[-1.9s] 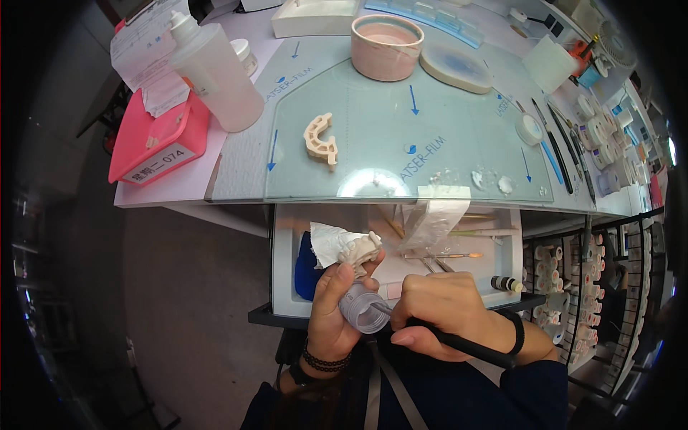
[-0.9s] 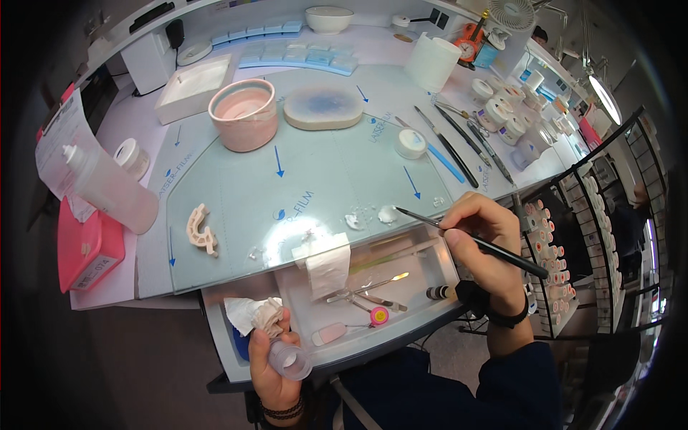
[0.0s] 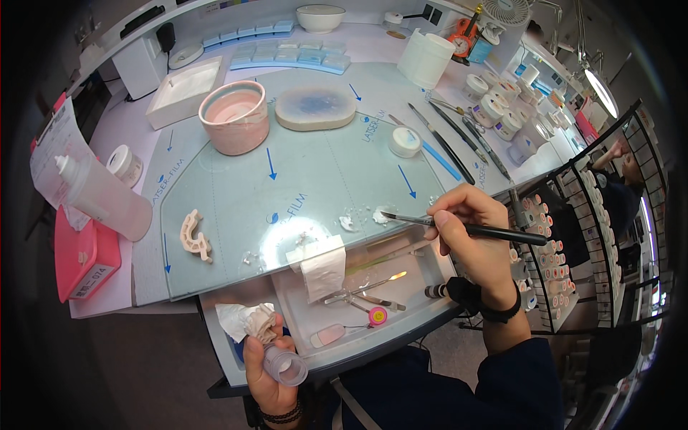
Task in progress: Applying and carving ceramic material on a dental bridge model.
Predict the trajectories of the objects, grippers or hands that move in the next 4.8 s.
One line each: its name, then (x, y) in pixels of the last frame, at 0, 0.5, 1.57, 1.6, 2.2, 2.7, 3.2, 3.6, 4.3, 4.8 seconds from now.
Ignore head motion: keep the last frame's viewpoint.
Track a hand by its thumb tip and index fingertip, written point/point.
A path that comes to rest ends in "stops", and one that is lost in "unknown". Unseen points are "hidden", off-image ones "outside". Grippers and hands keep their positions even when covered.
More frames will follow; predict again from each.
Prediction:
black-handled ceramic brush: (464, 228) (409, 370) (436, 324) (458, 307) (467, 252) (466, 230) (452, 140) (391, 354) (281, 395) (273, 405)
dental bridge model: (260, 320) (273, 314) (262, 317) (260, 320) (259, 321) (257, 323) (255, 324) (254, 323) (273, 325) (275, 320)
white tissue: (232, 319) (241, 316) (234, 318) (232, 320) (230, 319) (228, 320) (227, 322) (226, 322) (249, 321) (251, 313)
white jar lid: (405, 141) (405, 141) (405, 141) (405, 141) (405, 141) (405, 141) (403, 141) (320, 283) hidden hidden
left hand: (244, 340)/(251, 314) (256, 334)/(266, 309) (250, 336)/(261, 310) (246, 339)/(255, 312) (242, 338)/(249, 313) unknown
right hand: (442, 215)/(436, 214) (371, 376)/(365, 368) (402, 318)/(405, 307) (416, 297)/(420, 285) (437, 241)/(443, 233) (438, 212)/(438, 207) (419, 137)/(429, 126) (346, 365)/(353, 338) (321, 404)/(286, 391) (315, 418)/(306, 411)

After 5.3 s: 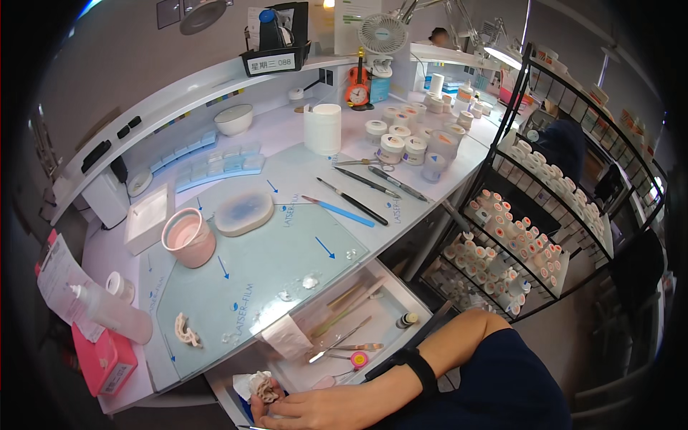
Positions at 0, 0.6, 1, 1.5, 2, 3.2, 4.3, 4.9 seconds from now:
black-handled ceramic brush: (256, 428) (267, 422) outside (286, 419) (297, 405) (444, 177) (221, 160) (377, 231)
dental bridge model: (264, 387) (267, 386) (276, 383) (276, 378) hidden (278, 380) (283, 386) (288, 386)
white tissue: (243, 385) (246, 384) (255, 380) (255, 382) (253, 381) (249, 383) (252, 388) (258, 392)
small translucent powder jar: hidden hidden hidden (288, 417) (294, 416) (435, 169) hidden hidden
left hand: (256, 391)/(258, 380) (276, 400)/(268, 376) (267, 395)/(271, 378) (269, 392)/(279, 379) (272, 392)/(279, 376) (279, 397)/(263, 377) (290, 401)/(271, 380) (287, 400)/(264, 378)
right hand: outside outside/(286, 427) outside outside/(299, 429) outside/(308, 415) (427, 171)/(437, 163) (200, 151)/(217, 177) (354, 247)/(352, 244)

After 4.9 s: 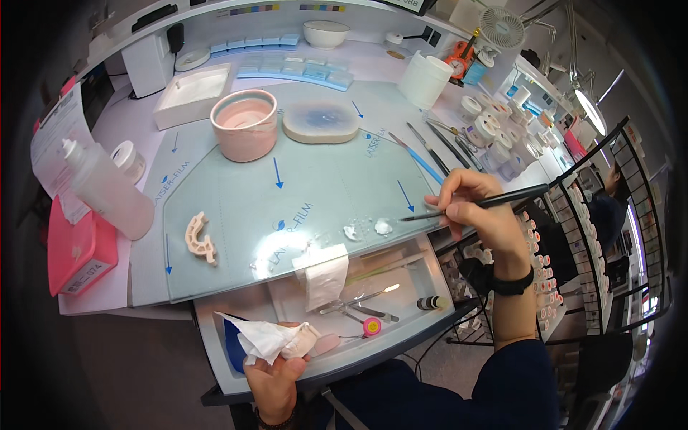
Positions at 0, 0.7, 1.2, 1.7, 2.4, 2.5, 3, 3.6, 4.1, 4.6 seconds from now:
black-handled ceramic brush: (478, 204) (466, 211) (412, 352) (372, 381) (369, 382) (370, 382) (335, 64) (373, 315) (357, 387) (354, 386)
dental bridge model: (302, 341) (304, 342) (313, 338) (316, 337) (315, 338) (317, 337) (302, 338) (293, 342) (303, 336) (303, 335)
white tissue: (262, 339) (263, 341) (276, 335) (276, 334) (275, 336) (277, 335) (260, 339) (259, 344) (265, 341) (265, 343)
left hand: (300, 360)/(272, 322) (303, 361)/(274, 327) (313, 363)/(291, 331) (318, 361)/(292, 329) (317, 362)/(294, 330) (318, 362)/(295, 330) (303, 360)/(279, 326) (301, 363)/(277, 330) (307, 360)/(280, 327) (307, 361)/(281, 328)
right hand: (448, 209)/(445, 206) (437, 218)/(436, 215) (389, 369)/(361, 357) (343, 372)/(339, 369) (339, 375)/(336, 368) (339, 375)/(338, 367) (300, 39)/(293, 73) (340, 303)/(323, 314) (326, 379)/(319, 369) (324, 377)/(316, 369)

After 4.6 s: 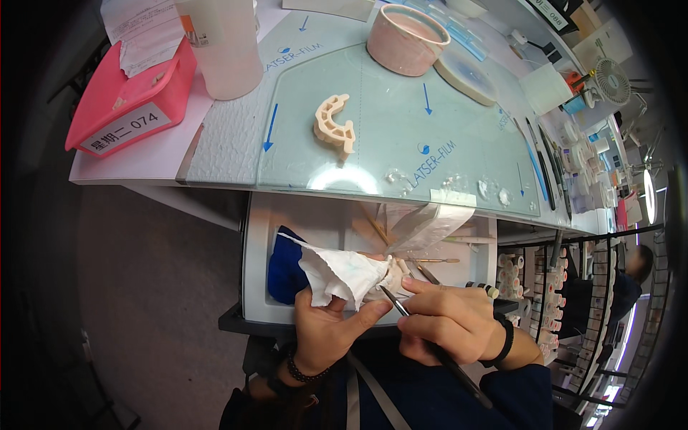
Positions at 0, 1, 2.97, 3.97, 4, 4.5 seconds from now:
black-handled ceramic brush: (436, 348) (432, 351) (430, 353) (431, 349) (431, 349) (521, 339)
right hand: (400, 332)/(405, 320) (403, 333)/(401, 322) (401, 331)/(399, 324) (402, 327)/(400, 321) (402, 327)/(401, 321) (474, 302)/(480, 291)

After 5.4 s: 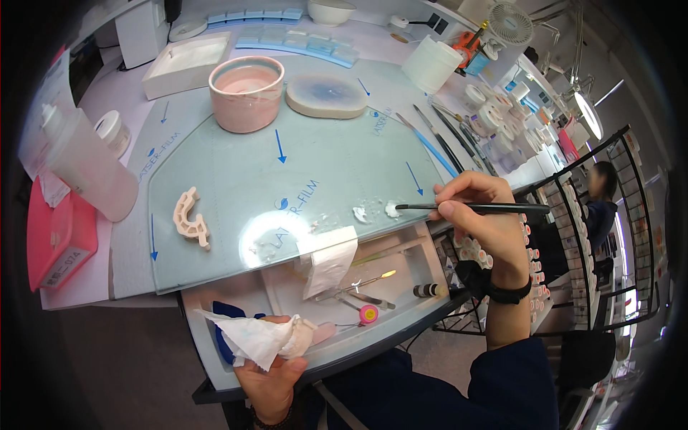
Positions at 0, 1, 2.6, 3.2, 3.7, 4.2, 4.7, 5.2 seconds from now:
black-handled ceramic brush: (475, 207) (379, 376) (394, 70) (437, 322) (384, 381) (372, 385) stops
dental bridge model: (297, 336) hidden (311, 313) (311, 325) (304, 334) stops
white tissue: (254, 338) hidden (263, 303) (267, 314) (263, 333) stops
right hand: (442, 206)/(441, 199) (343, 364)/(335, 363) (385, 41)/(390, 63) (427, 295)/(387, 300) (347, 368)/(340, 366) (333, 373)/(329, 366) stops

